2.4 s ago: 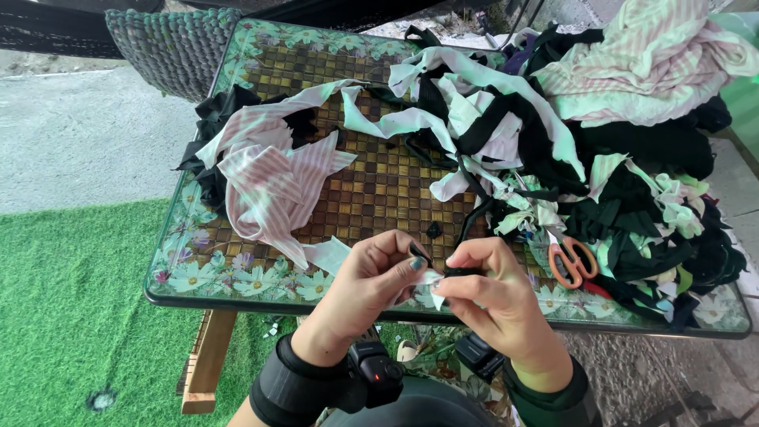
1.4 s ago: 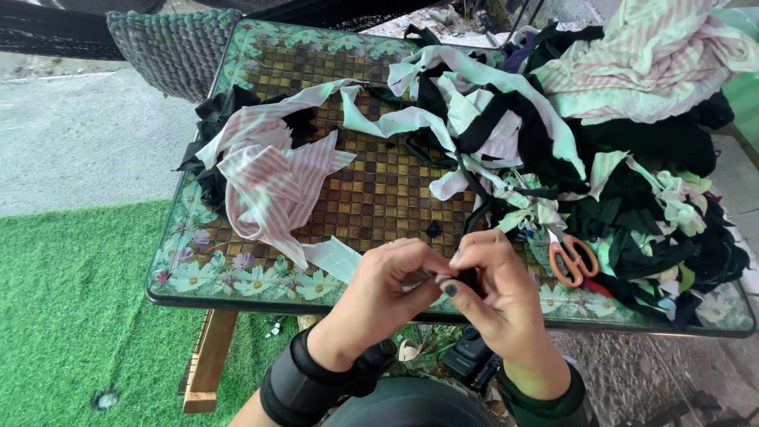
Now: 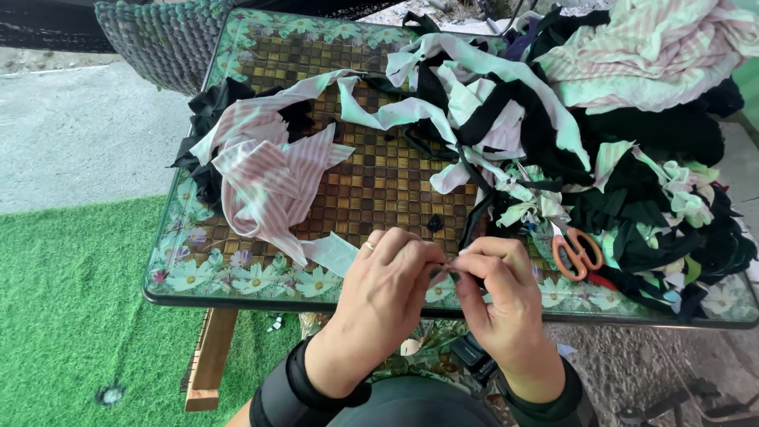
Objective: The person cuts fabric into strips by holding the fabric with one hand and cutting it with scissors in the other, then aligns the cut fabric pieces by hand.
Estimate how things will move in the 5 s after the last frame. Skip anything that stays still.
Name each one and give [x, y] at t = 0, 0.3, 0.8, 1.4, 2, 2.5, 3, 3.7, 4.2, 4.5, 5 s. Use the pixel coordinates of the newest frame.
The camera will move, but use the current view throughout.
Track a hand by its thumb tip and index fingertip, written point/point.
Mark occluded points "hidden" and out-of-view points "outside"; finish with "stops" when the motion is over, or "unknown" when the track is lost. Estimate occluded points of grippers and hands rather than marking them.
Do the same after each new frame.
pale pink fabric strip: [338, 254] [347, 253] [348, 255] [346, 255] [341, 250] [350, 255] [357, 254] [361, 255] [371, 257] [356, 253] [354, 257]
long black fabric strip: [476, 217] [478, 216] [485, 217] [483, 213] [476, 222] [477, 230] [488, 239] [491, 232] [500, 236] [501, 232] [502, 226]
left hand: [430, 266]/[436, 252] [436, 275]/[436, 268] [442, 274]/[448, 268] [436, 283]/[438, 271] [415, 262]/[418, 262] [436, 271]/[441, 248] [455, 297]/[448, 295] [461, 288]/[472, 266] [461, 299]/[465, 290] [435, 285]/[438, 273] [435, 285]/[446, 276]
right hand: [460, 270]/[458, 262] [457, 277]/[458, 269] [462, 279]/[464, 262] [465, 278]/[463, 275] [457, 293]/[464, 286] [471, 284]/[474, 273] [484, 283]/[497, 271] [475, 287]/[485, 275] [501, 279]/[510, 273] [481, 302]/[492, 290] [469, 300]/[472, 284]

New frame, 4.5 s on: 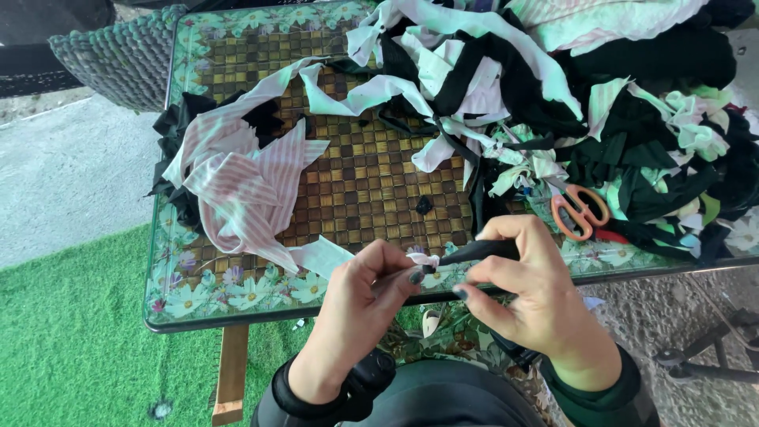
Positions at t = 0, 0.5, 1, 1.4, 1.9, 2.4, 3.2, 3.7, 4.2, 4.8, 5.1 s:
pale pink fabric strip: [330, 257] [326, 263] [326, 264] [321, 262] [318, 264] [324, 265] [344, 268] [335, 270] [338, 268] [320, 267] [316, 258]
long black fabric strip: [477, 211] [477, 204] [477, 203] [477, 203] [476, 206] [478, 211] [479, 225] [486, 225] [489, 231] [480, 256] [481, 256]
left hand: [416, 277]/[418, 264] [416, 278]/[426, 266] [424, 278]/[419, 277] [415, 272]/[408, 272] [423, 265]/[422, 262] [414, 261]/[419, 261] [453, 312]/[446, 312] [438, 278]/[452, 272] [437, 267]/[447, 261] [407, 257]/[410, 232] [399, 249]/[405, 222]
right hand: [462, 291]/[474, 275] [452, 288]/[454, 271] [436, 291]/[447, 263] [450, 288]/[452, 277] [447, 291]/[449, 283] [458, 290]/[452, 272] [471, 284]/[493, 268] [475, 268]/[508, 242] [447, 297]/[459, 290] [546, 239]/[555, 227] [582, 234]/[589, 220]

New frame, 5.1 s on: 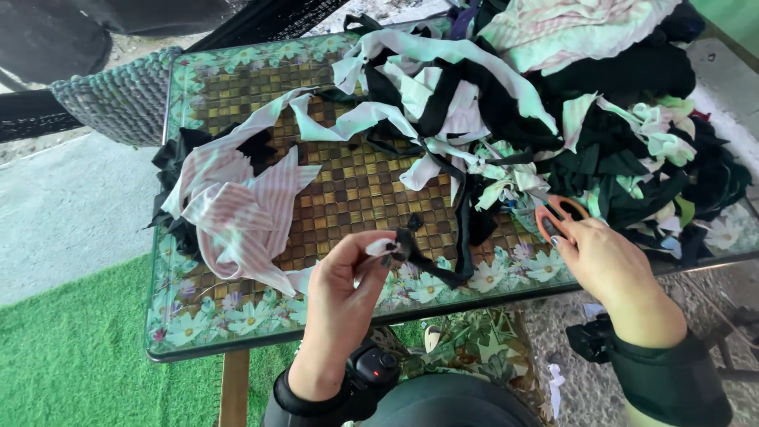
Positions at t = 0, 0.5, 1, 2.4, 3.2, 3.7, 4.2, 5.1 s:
orange-handled scissors: [553, 212] [544, 224] [547, 257] [462, 294] [463, 299] [463, 283] [480, 235] [488, 251]
pale pink fabric strip: [304, 280] [356, 247] [362, 251] [316, 287] [319, 288] [312, 287] [327, 282] [326, 291]
long black fabric strip: [460, 267] [438, 265] [414, 250] [449, 211] [447, 214] [448, 213] [436, 228] [432, 232]
left hand: [383, 266]/[386, 240] [369, 254]/[366, 239] [355, 242]/[358, 235] [416, 261]/[412, 249] [420, 272]/[418, 258] [411, 268]/[405, 254] [431, 292]/[432, 278] [429, 295]/[430, 275]
right hand: [561, 240]/[567, 226] [556, 254]/[572, 238] [581, 297]/[583, 275] [472, 339]/[471, 334] [475, 340]/[462, 329] [464, 328]/[463, 321] [452, 293]/[452, 275] [461, 286]/[462, 277]

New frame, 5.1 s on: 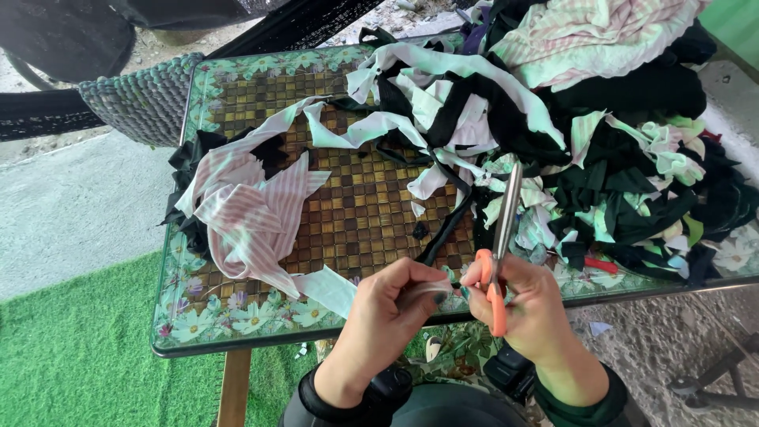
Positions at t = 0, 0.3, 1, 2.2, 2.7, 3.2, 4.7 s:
orange-handled scissors: [497, 259] [459, 292] [450, 303] [574, 258] [555, 278] stops
pale pink fabric strip: [334, 291] [318, 283] [319, 286] [389, 264] [483, 219] [579, 161] [488, 179]
long black fabric strip: [442, 236] [433, 248] [433, 248] [433, 248] [524, 250] [618, 220] [489, 226]
left hand: [436, 300]/[438, 280] [404, 270]/[398, 263] [411, 270]/[403, 263] [380, 258]/[390, 255] [392, 277]/[388, 260] [342, 246]/[350, 241] [253, 152]/[225, 127]
right hand: [468, 292]/[470, 284] [449, 333]/[444, 320] [443, 343]/[451, 338] [597, 266]/[603, 261] [615, 199]/[591, 200] [715, 150]/[728, 119] [490, 175]/[498, 165]

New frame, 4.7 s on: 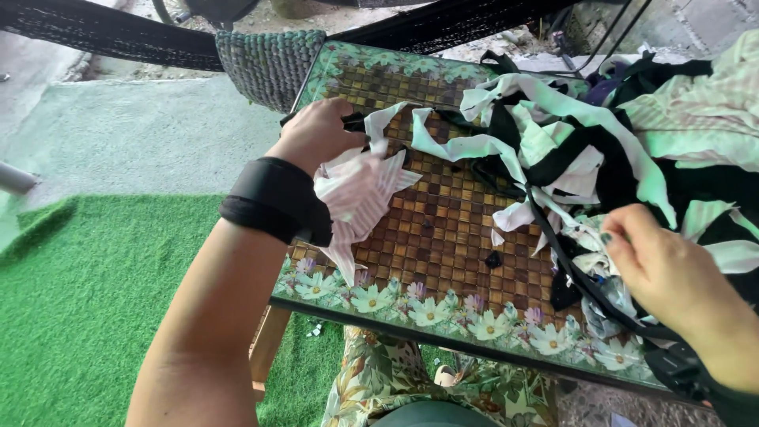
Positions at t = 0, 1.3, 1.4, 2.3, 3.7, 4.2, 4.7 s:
pale pink fabric strip: [596, 243] [691, 316] [682, 312] [619, 275] [621, 301] [610, 293] [611, 297]
long black fabric strip: [587, 291] [684, 355] stops
bunch of pink striped fabric: [358, 190] [395, 107] stops
short black fabric strip: hidden hidden hidden [552, 289] [437, 292] [435, 300] [412, 302]
left hand: [366, 142]/[347, 111] [377, 139]/[353, 126] [365, 181]/[348, 158] [530, 297]/[553, 278] [506, 334]/[505, 319] [524, 334]/[536, 299] [502, 313]/[504, 302]
right hand: [601, 240]/[612, 233] [649, 320]/[657, 296] [642, 317]/[657, 280] [555, 309]/[551, 263] [521, 333]/[525, 325] [552, 347]/[587, 334] [538, 332]/[547, 303]

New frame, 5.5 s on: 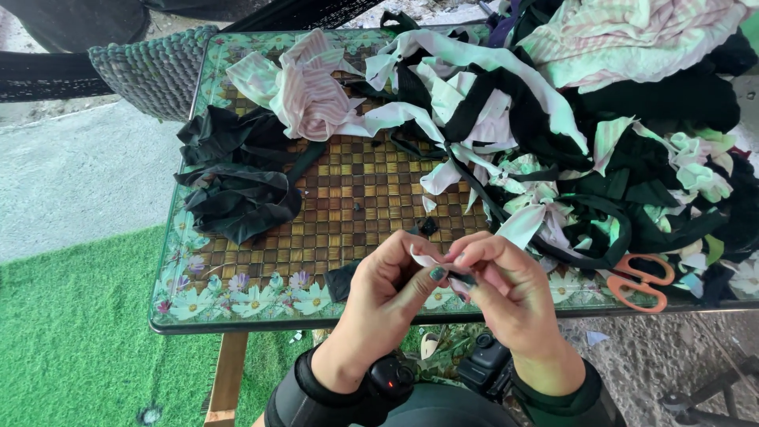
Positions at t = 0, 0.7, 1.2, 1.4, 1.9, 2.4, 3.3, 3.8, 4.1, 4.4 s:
short black fabric strip: [344, 280] [367, 265] [341, 281] [338, 280] [360, 267] [349, 276] [362, 266] [352, 274] [362, 268] [358, 272]
left hand: [443, 273]/[440, 263] [436, 298]/[448, 291] [434, 263]/[433, 263] [430, 261]/[439, 261] [434, 285]/[443, 284] [431, 281]/[442, 269] [431, 285]/[428, 276] [424, 279]/[433, 267] [433, 281]/[438, 277] [433, 275]/[434, 271]
right hand: [467, 278]/[467, 264] [458, 265]/[451, 257] [446, 294]/[446, 284] [459, 291]/[457, 278] [472, 298]/[469, 288] [465, 281]/[458, 270] [454, 287]/[450, 269] [454, 282]/[452, 270] [454, 280]/[456, 270] [449, 286]/[451, 271]

